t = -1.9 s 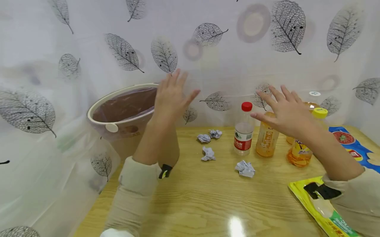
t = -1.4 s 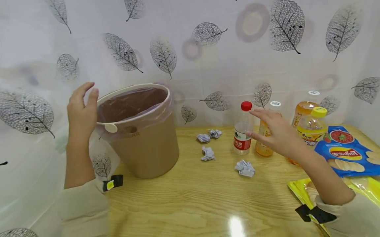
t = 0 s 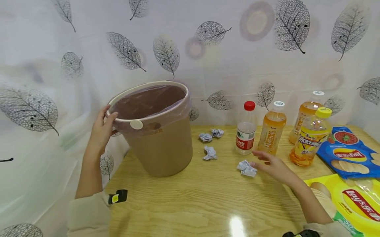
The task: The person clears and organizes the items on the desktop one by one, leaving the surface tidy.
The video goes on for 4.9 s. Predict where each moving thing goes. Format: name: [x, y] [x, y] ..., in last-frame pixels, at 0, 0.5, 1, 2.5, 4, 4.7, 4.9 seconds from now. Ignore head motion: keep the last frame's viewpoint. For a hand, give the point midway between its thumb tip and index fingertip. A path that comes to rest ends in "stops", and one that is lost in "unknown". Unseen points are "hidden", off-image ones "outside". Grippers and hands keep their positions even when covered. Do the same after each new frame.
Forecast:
crumpled white paper ball: [247, 169] [247, 169] [246, 169] [246, 164] [235, 140] [221, 114] [214, 107]
right hand: [253, 158] [252, 162] [251, 166] [247, 161] [237, 138] [224, 113] [217, 106]

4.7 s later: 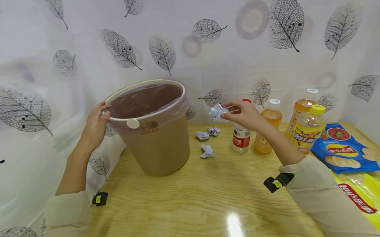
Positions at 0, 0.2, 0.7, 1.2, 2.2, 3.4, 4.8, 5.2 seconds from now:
crumpled white paper ball: [218, 112] [211, 105] [194, 90] [173, 86] [166, 89] hidden hidden hidden
right hand: [221, 111] [214, 104] [196, 89] [175, 84] [166, 85] [190, 91] [209, 142] [209, 146]

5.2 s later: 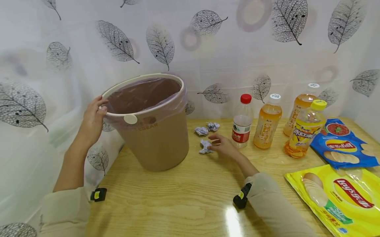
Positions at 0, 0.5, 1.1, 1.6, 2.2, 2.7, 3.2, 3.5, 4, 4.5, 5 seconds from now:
crumpled white paper ball: [205, 147] [205, 146] [204, 147] [206, 143] [207, 132] [208, 120] [208, 109] [208, 101] [202, 86] [183, 79] [167, 84]
right hand: [208, 142] [207, 146] [206, 146] [208, 143] [210, 132] [210, 120] [209, 108] [209, 101] [204, 86] [186, 78] [170, 83]

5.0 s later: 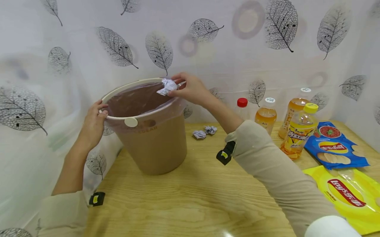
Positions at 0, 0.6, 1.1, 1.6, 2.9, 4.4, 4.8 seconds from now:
right hand: [169, 87] [167, 87] [168, 84] [179, 84] [196, 123] [199, 135] [199, 137]

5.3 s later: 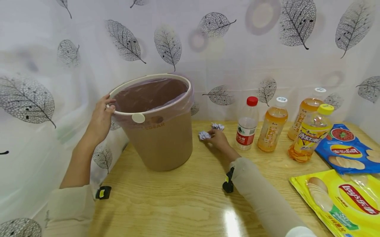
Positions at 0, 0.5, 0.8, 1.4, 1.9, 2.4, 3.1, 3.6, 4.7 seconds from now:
crumpled white paper ball: [204, 136] [206, 131] [207, 125] [210, 113] [212, 102] [213, 92] [196, 82] [179, 83] [173, 84]
right hand: [206, 137] [207, 131] [209, 126] [212, 114] [214, 104] [214, 93] [197, 84] [181, 84] [176, 85]

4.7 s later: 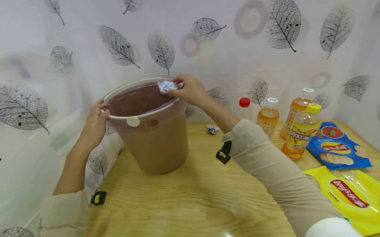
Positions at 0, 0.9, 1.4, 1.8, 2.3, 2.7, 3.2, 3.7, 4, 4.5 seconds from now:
right hand: [170, 88] [182, 84] [196, 91] [200, 102] [205, 114] [211, 122] [213, 129] stops

